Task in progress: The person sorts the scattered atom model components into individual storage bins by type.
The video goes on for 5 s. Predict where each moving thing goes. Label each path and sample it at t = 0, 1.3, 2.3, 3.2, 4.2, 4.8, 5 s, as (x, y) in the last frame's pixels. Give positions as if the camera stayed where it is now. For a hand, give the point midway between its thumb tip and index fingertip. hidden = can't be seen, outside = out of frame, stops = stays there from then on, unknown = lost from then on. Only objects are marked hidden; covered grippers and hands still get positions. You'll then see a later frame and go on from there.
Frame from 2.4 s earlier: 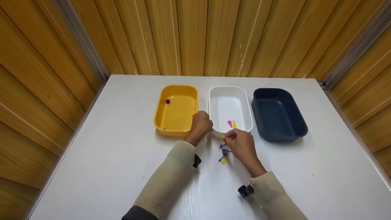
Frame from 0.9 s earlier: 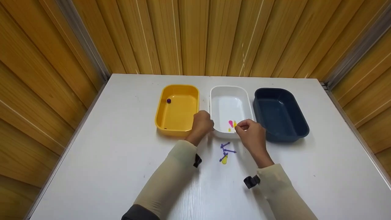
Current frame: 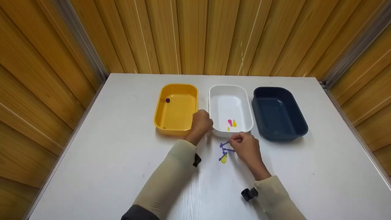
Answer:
yellow teardrop model piece: (224, 159) (224, 159) (223, 161) (223, 159) (229, 144) (234, 132) (234, 130)
right hand: (234, 142) (229, 159) (229, 161) (231, 161) (236, 146) (241, 134) (242, 132)

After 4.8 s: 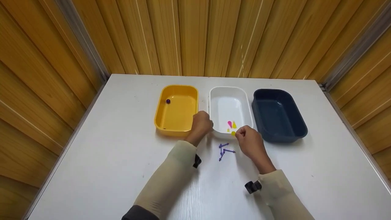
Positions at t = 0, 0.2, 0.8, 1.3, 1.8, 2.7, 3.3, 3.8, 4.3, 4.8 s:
yellow teardrop model piece: (233, 133) (234, 131) (237, 125) (234, 130) stops
purple connector stick: (222, 156) (222, 156) (222, 156) (222, 156) (222, 156) (222, 156) (222, 156) (224, 153) (225, 154) (230, 153)
left hand: (214, 126) (214, 125) (213, 125) (214, 125) (213, 124) (221, 148) (225, 160) (224, 159) (222, 159) (227, 158)
right hand: (241, 136) (242, 134) (245, 128) (244, 129) (251, 129) (281, 124) (306, 126) (312, 132) stops

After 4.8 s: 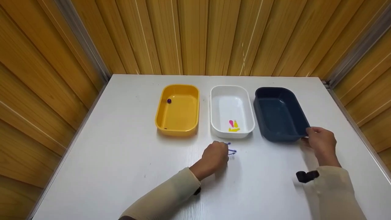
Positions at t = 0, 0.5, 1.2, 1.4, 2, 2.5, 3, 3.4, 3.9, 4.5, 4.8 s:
purple connector stick: (231, 153) (242, 148) (255, 134) (259, 131) (267, 126) (276, 119) (273, 116) stops
left hand: (229, 158) (241, 151) (253, 138) (256, 137) (266, 134) (273, 130) (276, 131) (276, 137) (265, 143) (243, 144) (235, 145)

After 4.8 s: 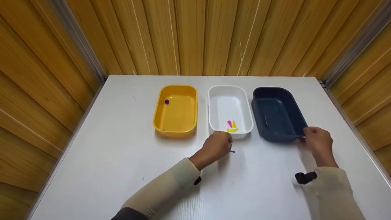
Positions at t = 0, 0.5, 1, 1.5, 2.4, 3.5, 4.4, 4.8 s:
purple connector stick: (224, 145) (224, 145) (224, 145) (226, 144) (226, 143) (247, 142) (266, 129) (273, 127)
purple connector stick: (222, 148) (222, 148) (222, 148) (222, 148) hidden (201, 153) (187, 160) (180, 163)
left hand: (234, 146) (219, 146) (223, 146) (224, 144) (225, 143) (243, 144) (265, 133) (270, 131)

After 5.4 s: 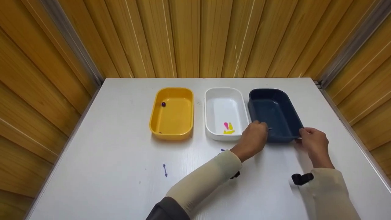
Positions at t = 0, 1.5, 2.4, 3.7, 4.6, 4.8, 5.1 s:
purple connector stick: (270, 128) (257, 110) stops
purple connector stick: (165, 170) (165, 170) hidden (172, 155) (211, 148) (222, 145) (235, 136)
left hand: (269, 134) (175, 161) (131, 182) (173, 159) (215, 145) (223, 142) (236, 139)

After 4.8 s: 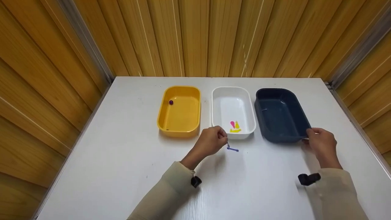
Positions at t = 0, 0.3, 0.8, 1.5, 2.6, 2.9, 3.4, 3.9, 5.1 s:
purple connector stick: (228, 144) (242, 134) (261, 128) hidden (292, 127) stops
purple connector stick: (233, 149) (233, 149) (233, 149) (233, 149) (233, 149) (233, 149) (233, 149) (234, 149) (273, 134)
left hand: (229, 141) (242, 138) (264, 133) (273, 131) (246, 142) (234, 149) (233, 150) (233, 149) (269, 137)

